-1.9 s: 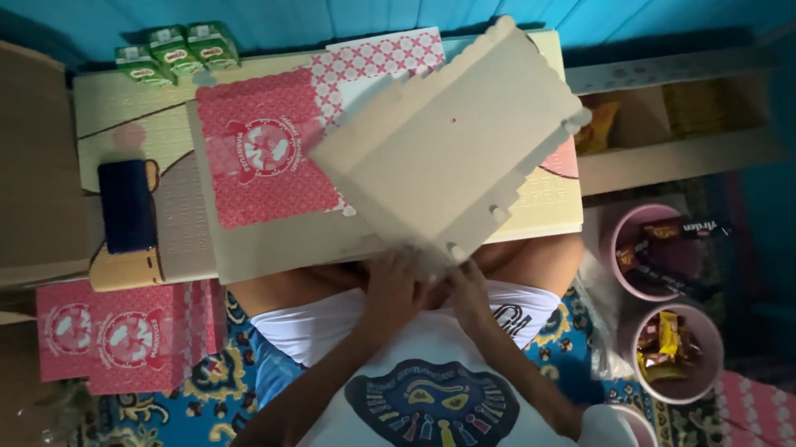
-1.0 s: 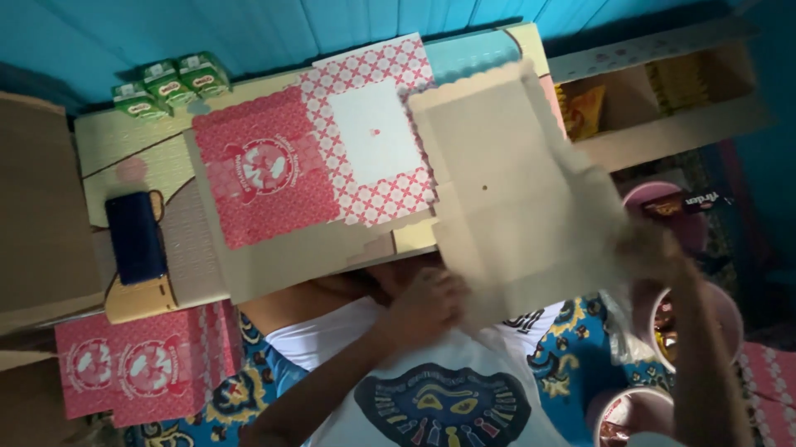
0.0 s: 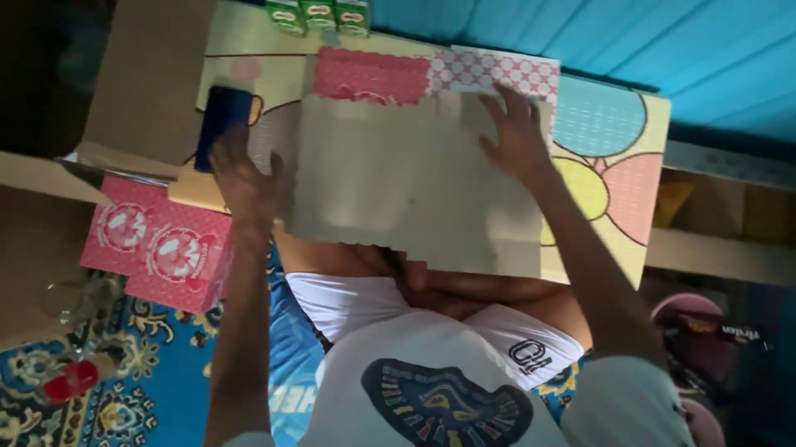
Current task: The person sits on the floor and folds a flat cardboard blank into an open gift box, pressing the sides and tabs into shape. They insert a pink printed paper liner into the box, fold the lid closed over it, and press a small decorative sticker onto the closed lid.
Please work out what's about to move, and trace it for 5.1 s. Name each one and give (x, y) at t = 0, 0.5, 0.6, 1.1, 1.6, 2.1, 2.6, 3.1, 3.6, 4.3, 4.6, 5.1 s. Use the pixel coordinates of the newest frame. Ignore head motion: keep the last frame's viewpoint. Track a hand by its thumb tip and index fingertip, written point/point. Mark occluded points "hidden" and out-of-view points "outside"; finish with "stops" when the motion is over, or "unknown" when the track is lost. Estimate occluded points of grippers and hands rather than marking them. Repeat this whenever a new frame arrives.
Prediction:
flat cardboard gift box blank: (420, 184) (426, 191) (426, 191) (417, 194) (404, 183) (406, 167) (410, 165) stops
left hand: (275, 160)/(243, 129) (252, 123)/(221, 120) (247, 126)/(219, 124) (253, 144)/(220, 134) (437, 249)/(436, 216) (489, 234)/(494, 193) (502, 226)/(515, 204) (497, 229)/(516, 204) stops
right hand: (485, 143)/(484, 99) (540, 253)/(550, 222) (549, 253)/(559, 229) (534, 250)/(547, 221) (527, 279)/(533, 262) (511, 278)/(520, 241) (515, 264)/(517, 241) (515, 264)/(511, 241) (515, 263)/(515, 242) (520, 266)/(512, 241) (520, 265)/(511, 241) (517, 260)/(505, 241)

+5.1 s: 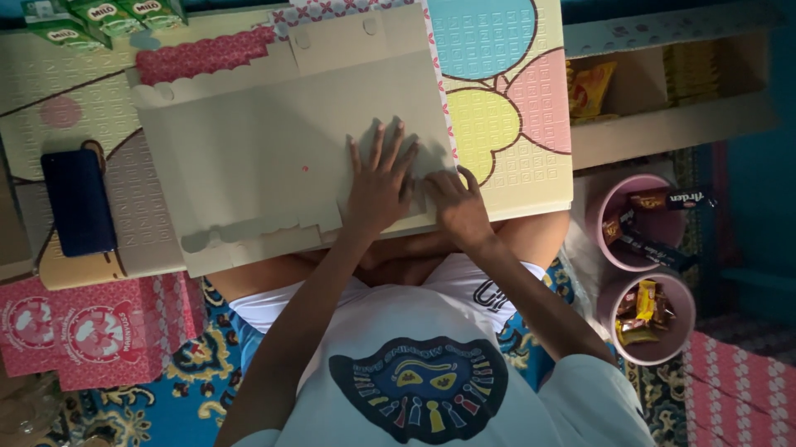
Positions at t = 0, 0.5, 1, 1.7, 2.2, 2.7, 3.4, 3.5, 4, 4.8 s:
right hand: (440, 198)/(421, 183) (441, 199)/(421, 183) (446, 197)/(429, 183) (452, 198)/(436, 178) (443, 204)/(428, 181) (437, 201)/(418, 182) (441, 203)/(422, 184) (442, 202)/(422, 184) (446, 205)/(430, 182) (454, 192)/(438, 182)

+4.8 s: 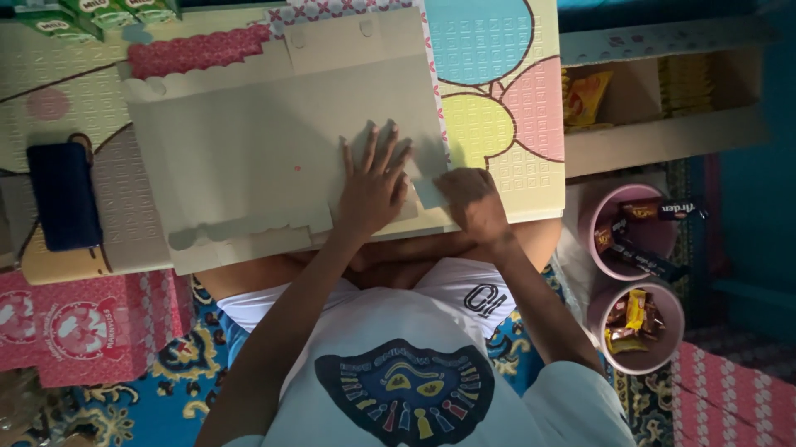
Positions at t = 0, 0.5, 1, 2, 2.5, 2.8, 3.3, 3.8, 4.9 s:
left hand: (405, 178)/(412, 147) (405, 179)/(412, 147) (406, 177)/(413, 146) (406, 180)/(415, 145) (407, 179)/(416, 146) (407, 180)/(417, 145) (408, 178)/(415, 144) (411, 179)/(417, 142) (405, 164)/(404, 129)
right hand: (452, 191)/(435, 181) (447, 187)/(431, 179) (448, 192)/(434, 178) (435, 188)/(419, 182) (445, 182)/(428, 178) (453, 186)/(435, 176) (445, 200)/(427, 174) (442, 185)/(423, 180) (438, 186)/(421, 169)

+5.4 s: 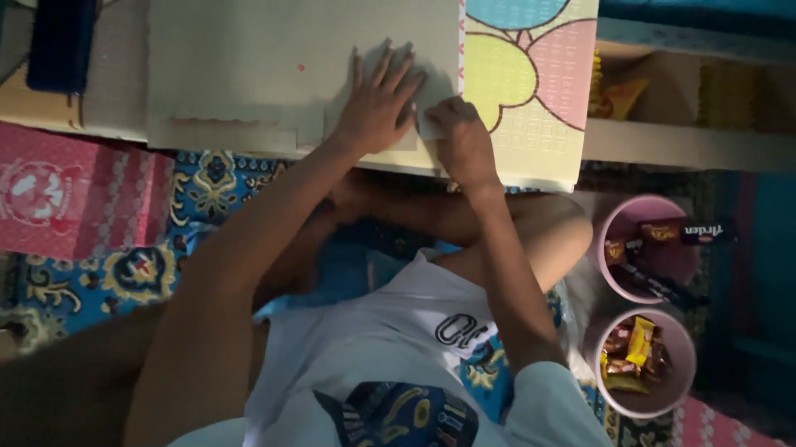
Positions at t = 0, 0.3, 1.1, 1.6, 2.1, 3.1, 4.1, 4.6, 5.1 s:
flat cardboard gift box blank: (302, 56) (297, 40) (298, 41) (296, 41) (294, 44) (299, 52) stops
left hand: (410, 109)/(418, 74) (408, 113)/(415, 79) (396, 132)/(409, 82) (395, 137)/(422, 78) (393, 136)/(422, 74) (76, 18)/outside (84, 28)/(1, 17) stops
right hand: (446, 142)/(427, 118) (437, 146)/(421, 120) (439, 146)/(422, 121) (435, 137)/(413, 117) (407, 162)/(418, 127) (421, 131)/(406, 107) (414, 125)/(406, 106) stops

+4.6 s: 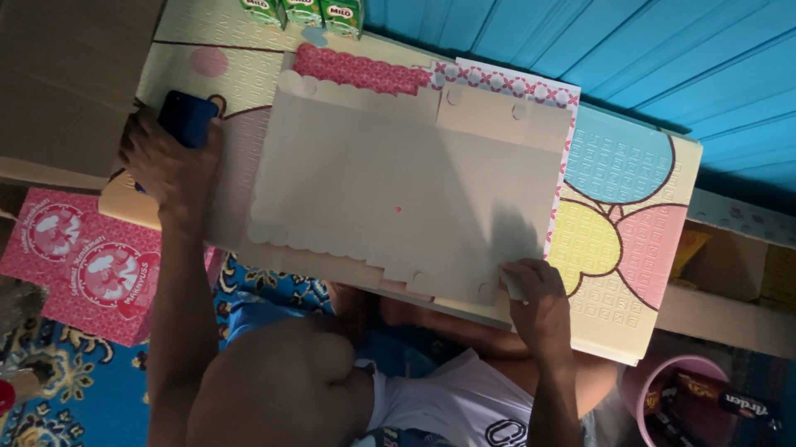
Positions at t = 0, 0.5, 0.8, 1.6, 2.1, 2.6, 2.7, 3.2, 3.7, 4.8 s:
left hand: (211, 120)/(145, 109) (213, 124)/(150, 110) (213, 126)/(151, 112) (215, 123)/(166, 105) (213, 119)/(160, 102) (214, 112)/(172, 103) (216, 112)/(165, 107) (271, 129)/(231, 93) (491, 254)/(518, 223) (489, 264)/(515, 219)
right hand: (505, 288)/(504, 268) (507, 288)/(503, 269) (506, 289)/(503, 268) (509, 287)/(505, 268) (510, 288)/(507, 266) (518, 303)/(507, 268) (518, 304)/(508, 269) (517, 308)/(510, 282) (511, 311)/(507, 275) (504, 298)/(505, 280)

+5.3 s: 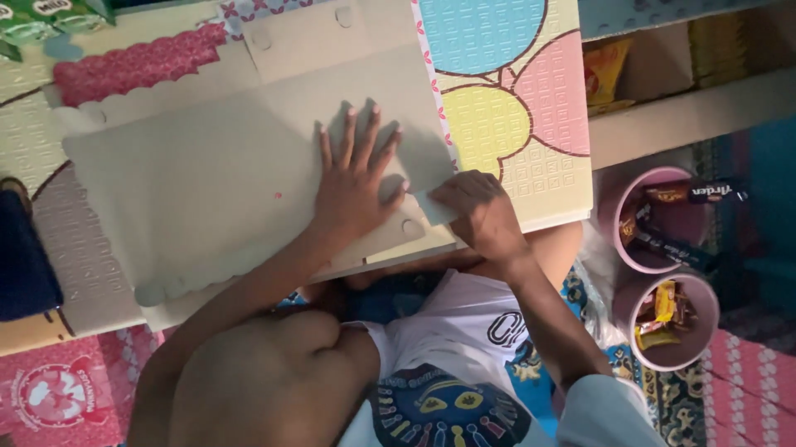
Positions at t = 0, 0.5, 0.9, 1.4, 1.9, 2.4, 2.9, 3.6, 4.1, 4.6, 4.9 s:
left hand: (405, 186)/(402, 130) (405, 186)/(403, 130) (403, 190)/(402, 131) (402, 193)/(402, 133) (402, 193)/(403, 134) (404, 192)/(403, 138) (403, 193)/(403, 136) (421, 199)/(404, 179) (415, 186)/(397, 186) (410, 176)/(400, 180) (410, 177)/(402, 178)
right hand: (443, 208)/(430, 194) (460, 209)/(444, 192) (465, 201)/(449, 189) (459, 197)/(447, 190) (454, 202)/(444, 192) (457, 217)/(433, 200) (443, 203)/(429, 200) (428, 197)/(446, 176) (446, 181)/(459, 179) (415, 193)/(452, 153) (425, 195)/(453, 159)

